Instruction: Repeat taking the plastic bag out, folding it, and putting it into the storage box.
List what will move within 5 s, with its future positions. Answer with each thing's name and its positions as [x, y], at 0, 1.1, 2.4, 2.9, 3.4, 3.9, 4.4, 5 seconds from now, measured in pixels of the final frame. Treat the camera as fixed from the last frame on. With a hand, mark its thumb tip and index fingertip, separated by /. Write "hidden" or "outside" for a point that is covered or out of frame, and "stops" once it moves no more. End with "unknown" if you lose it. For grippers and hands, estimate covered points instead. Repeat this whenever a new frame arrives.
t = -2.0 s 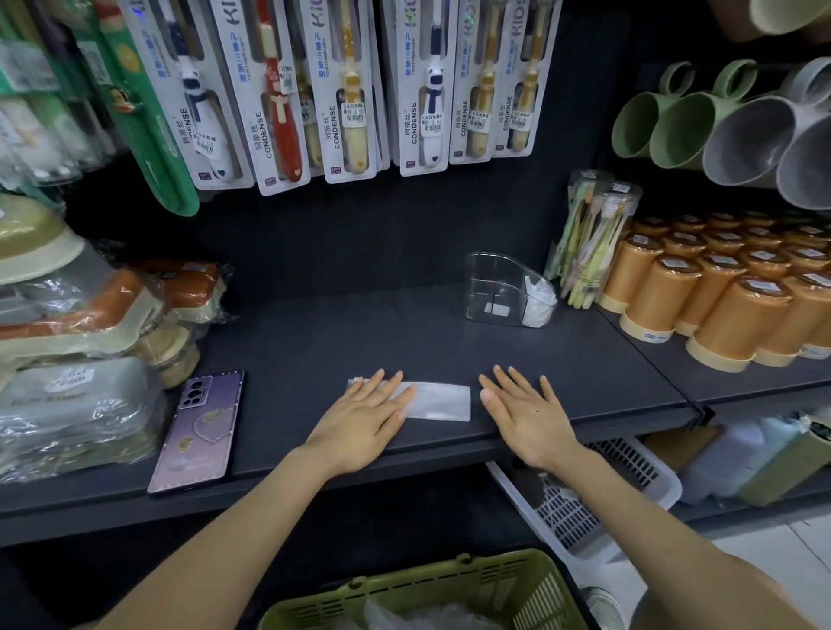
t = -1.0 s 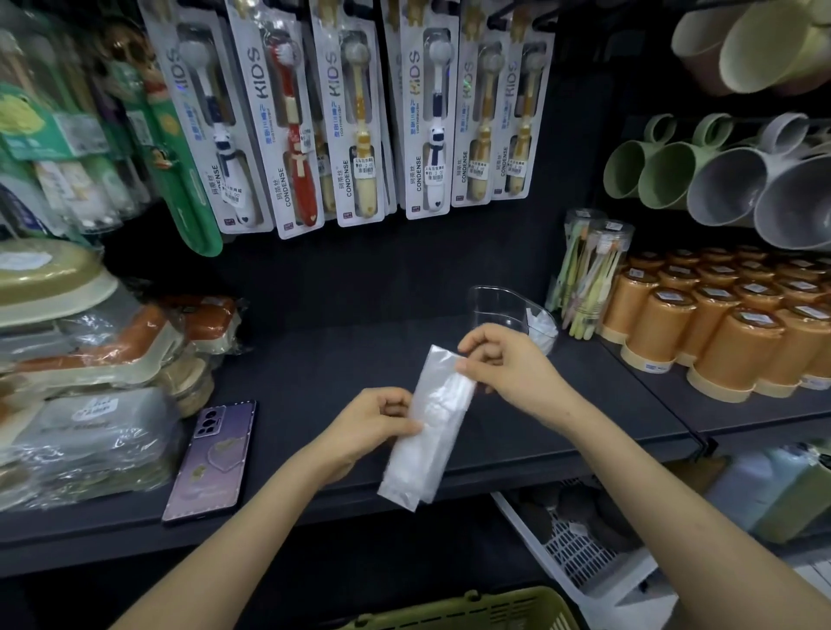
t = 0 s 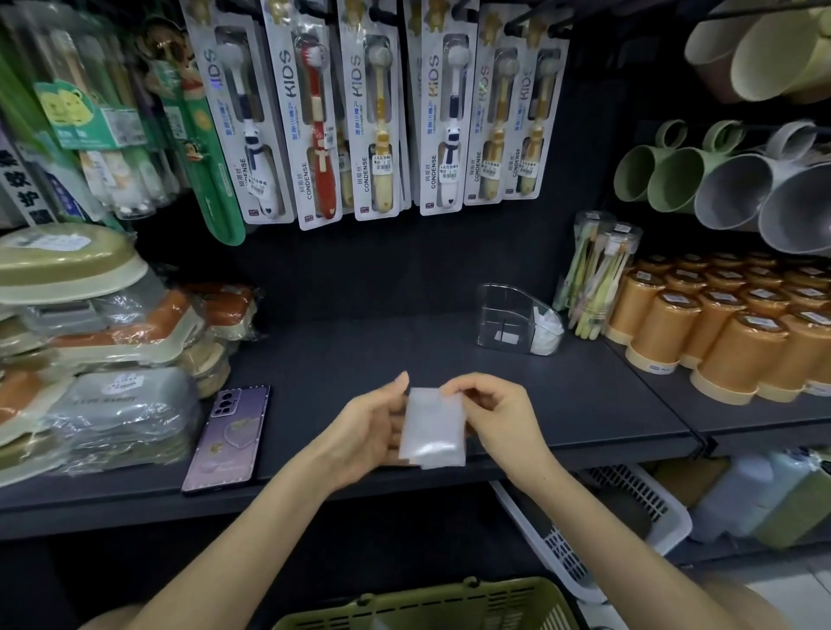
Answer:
translucent plastic bag: [434, 427] [528, 364] [523, 355] [519, 363] [521, 366] [521, 367] [525, 363] [515, 345]
clear plastic storage box: [518, 321] [518, 321] [515, 347] [512, 350] [514, 352] [515, 351] [517, 349] [517, 337]
left hand: [416, 383]/[440, 408] [487, 335]/[472, 315] [503, 373]/[483, 319] [507, 377]/[482, 320] [509, 382]/[487, 322] [508, 377]/[490, 319] [510, 373]/[492, 318] [504, 326]/[500, 321]
right hand: [455, 399]/[439, 395] [544, 360]/[546, 368] [547, 350]/[547, 351] [534, 358]/[540, 348] [521, 383]/[538, 360] [523, 383]/[525, 357] [529, 385]/[539, 363] [546, 403]/[556, 404]

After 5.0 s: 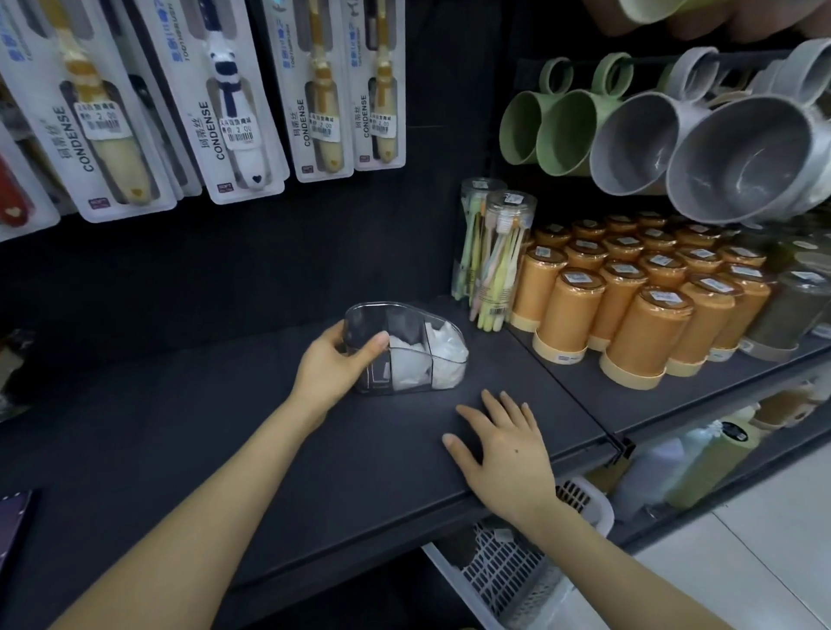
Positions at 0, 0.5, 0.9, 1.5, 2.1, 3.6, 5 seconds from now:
left hand: [385, 340]/[379, 333] [280, 494]/[267, 446] outside/[150, 619] outside/[154, 613] outside [214, 572]/[220, 525] [154, 572]/[181, 587]
right hand: [447, 431]/[462, 421] [447, 435]/[458, 406] [363, 596]/[377, 574] outside outside [172, 499]/[189, 553] [138, 563]/[117, 589]

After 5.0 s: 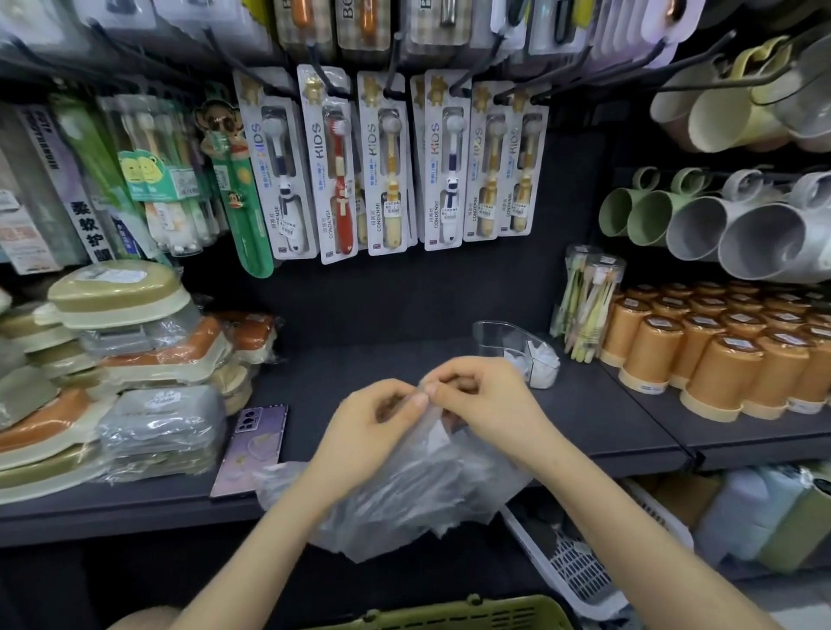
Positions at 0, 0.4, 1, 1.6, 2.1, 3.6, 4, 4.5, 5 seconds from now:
translucent plastic bag: [409, 487] [378, 468] [344, 460] [376, 455] [405, 443] [411, 408] [416, 418] [417, 422] [393, 423]
left hand: [427, 394]/[434, 406] [355, 376]/[356, 389] [246, 367]/[254, 371] [289, 363]/[295, 365] [330, 352]/[326, 375] [314, 430]/[311, 433] [329, 453]/[335, 435] [391, 430]/[373, 425] [373, 455]/[359, 420]
right hand: [425, 386]/[419, 392] [454, 438]/[445, 409] [471, 439]/[479, 450] [535, 358]/[539, 352] [421, 463]/[421, 428] [513, 441]/[514, 431] [519, 439]/[517, 432] [488, 410]/[489, 401] [457, 445]/[461, 442]

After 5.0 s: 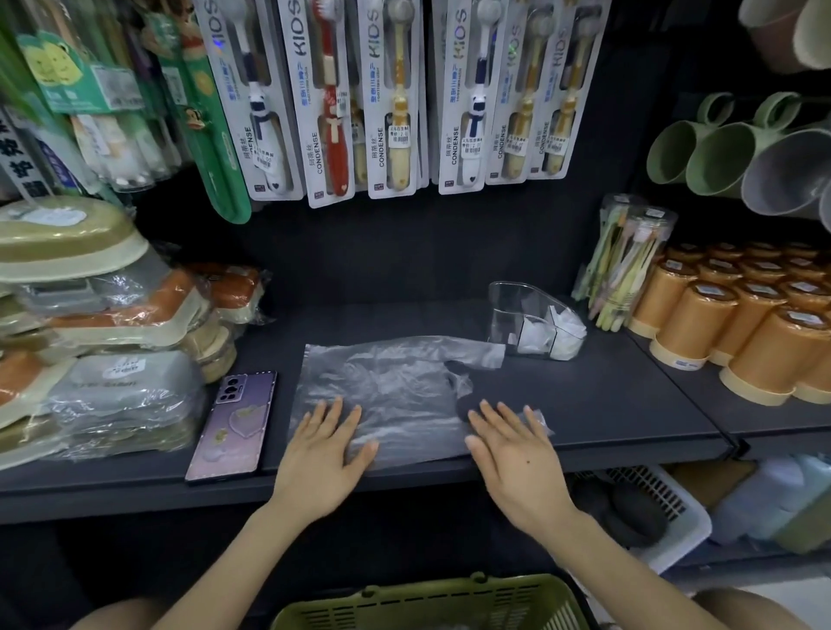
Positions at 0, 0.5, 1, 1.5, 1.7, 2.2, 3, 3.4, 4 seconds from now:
translucent plastic bag: [396, 400] [410, 433] [414, 429] [403, 396] [401, 405] [408, 410] [409, 401] [405, 399] [414, 403]
left hand: [373, 444]/[358, 393] [379, 378]/[372, 363] [374, 367]/[357, 347] [390, 417]/[390, 377] [383, 428]/[385, 384] [326, 369]/[358, 421] [324, 384]/[315, 399] [316, 387]/[306, 391] [380, 408]/[368, 365]
right hand: [470, 429]/[472, 421] [459, 372]/[456, 358] [514, 357]/[515, 347] [416, 442]/[416, 431] [442, 469]/[438, 422] [467, 426]/[467, 444] [453, 373]/[455, 387] [448, 370]/[455, 384] [465, 370]/[472, 378]

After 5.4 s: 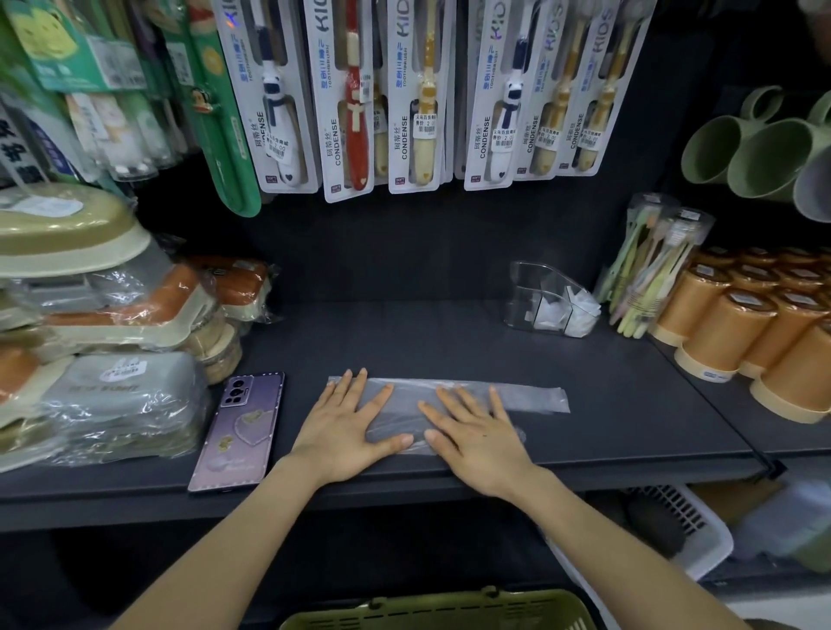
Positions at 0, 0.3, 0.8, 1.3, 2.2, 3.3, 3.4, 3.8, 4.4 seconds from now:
translucent plastic bag: [418, 413] [429, 416] [439, 432] [429, 442] [433, 436] [455, 441] [455, 441] [458, 446] [425, 430]
left hand: [412, 437]/[392, 376] [410, 437]/[389, 373] [391, 469]/[384, 451] [367, 433]/[358, 452] [375, 417]/[366, 406] [428, 448]/[402, 391] [429, 451]/[402, 392] [438, 444]/[429, 383] [459, 422]/[467, 412]
right hand: [435, 431]/[420, 394] [462, 446]/[464, 427] [485, 450]/[483, 460] [484, 426]/[482, 439] [467, 420]/[488, 437] [522, 429]/[512, 399] [530, 415]/[524, 391] [542, 457]/[547, 470] [531, 365]/[510, 371]

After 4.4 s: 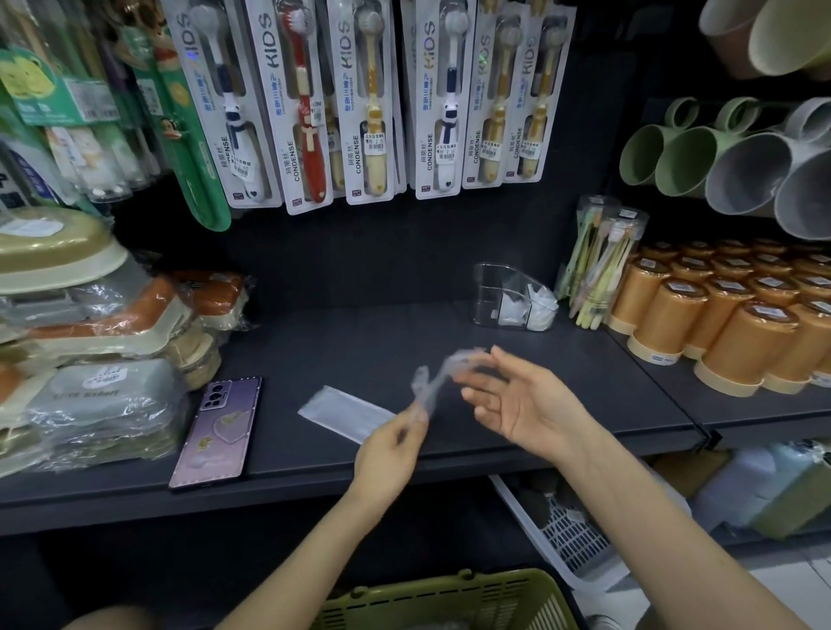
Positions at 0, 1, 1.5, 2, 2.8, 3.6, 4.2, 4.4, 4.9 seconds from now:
translucent plastic bag: [390, 418] [388, 429] [393, 442] [397, 429] [399, 431] [405, 434] [402, 434] [397, 430] [424, 431]
left hand: [423, 410]/[431, 402] [363, 400]/[368, 388] [367, 397]/[373, 382] [391, 424]/[383, 390] [392, 421]/[384, 392] [380, 428]/[389, 393] [392, 431]/[380, 388] [375, 411]/[374, 389] [417, 435]/[421, 428]
right hand: [481, 353]/[462, 359] [419, 440]/[434, 453] [414, 442]/[432, 451] [408, 438]/[422, 412] [423, 447]/[422, 431] [442, 464]/[428, 422] [449, 427]/[445, 430] [444, 419]/[448, 422] [454, 371]/[452, 350]

